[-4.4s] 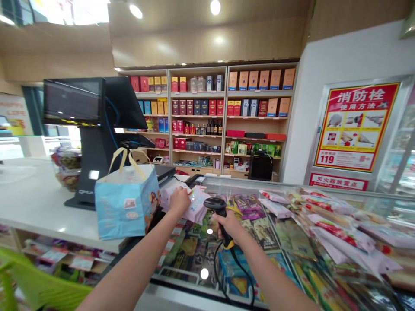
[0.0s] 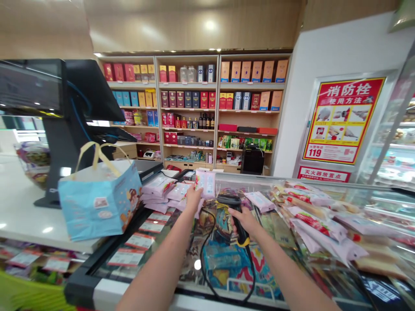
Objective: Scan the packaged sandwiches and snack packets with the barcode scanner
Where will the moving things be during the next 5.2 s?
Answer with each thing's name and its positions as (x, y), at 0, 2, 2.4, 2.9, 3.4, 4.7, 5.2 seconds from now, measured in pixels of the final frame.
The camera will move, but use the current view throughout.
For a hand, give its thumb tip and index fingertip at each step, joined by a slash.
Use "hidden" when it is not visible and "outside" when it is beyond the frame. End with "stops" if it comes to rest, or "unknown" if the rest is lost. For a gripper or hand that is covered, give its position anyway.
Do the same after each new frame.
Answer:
black and yellow barcode scanner: (234, 210) (268, 202) (266, 202) (265, 203) (254, 205) (228, 200) (275, 204)
pale pink snack packet: (206, 183) (183, 190) (183, 190) (183, 190) (183, 190) hidden hidden
pale pink snack packet: (260, 201) (247, 197) (242, 193) (246, 195) (243, 191) (178, 187) (178, 187)
left hand: (203, 189)/(202, 185) (246, 206)/(246, 199) (240, 207)/(235, 193) (242, 208)/(240, 195) (239, 207)/(238, 194) (195, 193)/(194, 193) unknown
right hand: (226, 209)/(232, 219) (260, 197)/(264, 205) (258, 199)/(262, 210) (257, 201)/(260, 210) (247, 201)/(250, 210) (219, 196)/(223, 205) (267, 202)/(267, 208)

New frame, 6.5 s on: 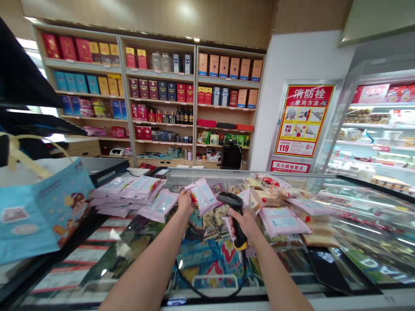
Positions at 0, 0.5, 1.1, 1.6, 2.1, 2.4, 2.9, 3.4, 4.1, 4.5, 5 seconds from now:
black and yellow barcode scanner: (235, 211) (230, 216) (226, 215) (191, 208) (158, 204) (172, 201) (229, 202) (238, 202) (233, 205) (231, 206) (178, 198)
pale pink snack packet: (203, 196) (201, 194) (200, 196) (140, 183) (109, 189) (110, 184) stops
pale pink snack packet: (230, 227) (230, 227) (230, 227) (230, 227) (230, 227) (230, 227) (230, 227) (248, 241) (212, 199) (212, 199) (160, 184)
left hand: (192, 190)/(190, 190) (193, 184)/(191, 187) (192, 186)/(190, 188) (132, 182)/(128, 182) (111, 197)/(106, 198) (149, 192)/(141, 198) unknown
right hand: (228, 208)/(231, 216) (222, 215)/(228, 223) (219, 214)/(224, 225) (181, 207)/(188, 214) (143, 203)/(154, 207) (159, 202)/(168, 209) (221, 200)/(225, 212) (230, 199)/(233, 209) (227, 203)/(228, 212) (224, 204)/(226, 212) (168, 198)/(174, 207)

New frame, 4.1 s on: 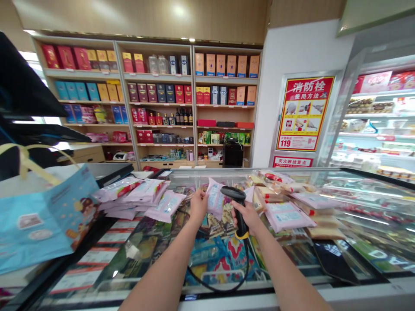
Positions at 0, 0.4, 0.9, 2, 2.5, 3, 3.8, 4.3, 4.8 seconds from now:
black and yellow barcode scanner: (237, 203) (234, 204) (182, 198) (203, 195) (242, 195) (243, 195) (237, 203) (232, 207) (205, 205)
pale pink snack packet: (215, 198) (216, 197) (163, 186) (144, 188) stops
pale pink snack packet: (249, 194) (249, 194) (249, 194) (249, 194) (249, 194) (235, 192) (212, 187) (208, 186) (184, 182)
left hand: (207, 196)/(205, 198) (207, 196)/(206, 199) (155, 187)/(153, 190) (199, 197)/(201, 199) unknown
right hand: (230, 201)/(232, 210) (228, 202)/(230, 210) (172, 198)/(179, 207) (194, 195)/(200, 204) (236, 195)/(236, 200) (236, 194)/(239, 200) (230, 202)/(235, 209) (225, 208)/(232, 215) (196, 205)/(204, 214)

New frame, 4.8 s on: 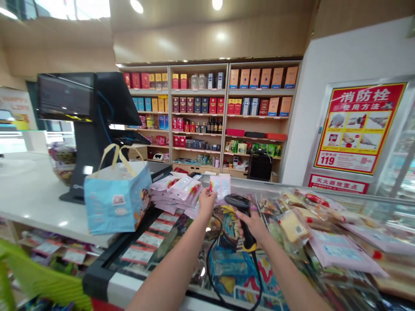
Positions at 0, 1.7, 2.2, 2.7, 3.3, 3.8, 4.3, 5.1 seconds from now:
black and yellow barcode scanner: (241, 213) (287, 217) (303, 221) (301, 221) (284, 231) (282, 232) (256, 225) (172, 230)
pale pink snack packet: (220, 187) (173, 178) stops
clear-wrapped sandwich: (294, 227) (294, 227) (282, 216) (272, 206) (250, 200) (250, 204) (217, 211) (156, 226)
left hand: (217, 193)/(213, 189) (282, 218)/(274, 226) unknown
right hand: (234, 211)/(239, 222) (278, 214)/(279, 220) (295, 217)/(296, 223) (293, 218)/(294, 226) (276, 229)/(280, 238) (275, 230)/(281, 245) (250, 230)/(256, 236) (165, 240)/(174, 235)

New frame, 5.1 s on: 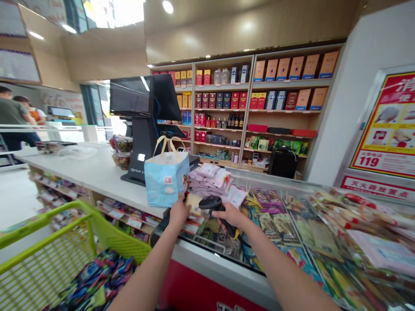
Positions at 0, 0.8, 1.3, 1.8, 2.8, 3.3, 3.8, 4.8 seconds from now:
black and yellow barcode scanner: (215, 208) (295, 206) (365, 222) (353, 218) (313, 218) (291, 214) (236, 207) (274, 201)
pale pink snack packet: (384, 253) (384, 253) (384, 253) (310, 215) (285, 197) (263, 196) (213, 202) (196, 202)
left hand: (188, 206)/(187, 198) (276, 214)/(275, 213) unknown
right hand: (211, 215)/(216, 213) (289, 208)/(292, 212) (355, 220)/(359, 233) (343, 214)/(342, 221) (307, 220)/(314, 229) (287, 218)/(293, 223) (232, 215)/(235, 214) (268, 204)/(272, 207)

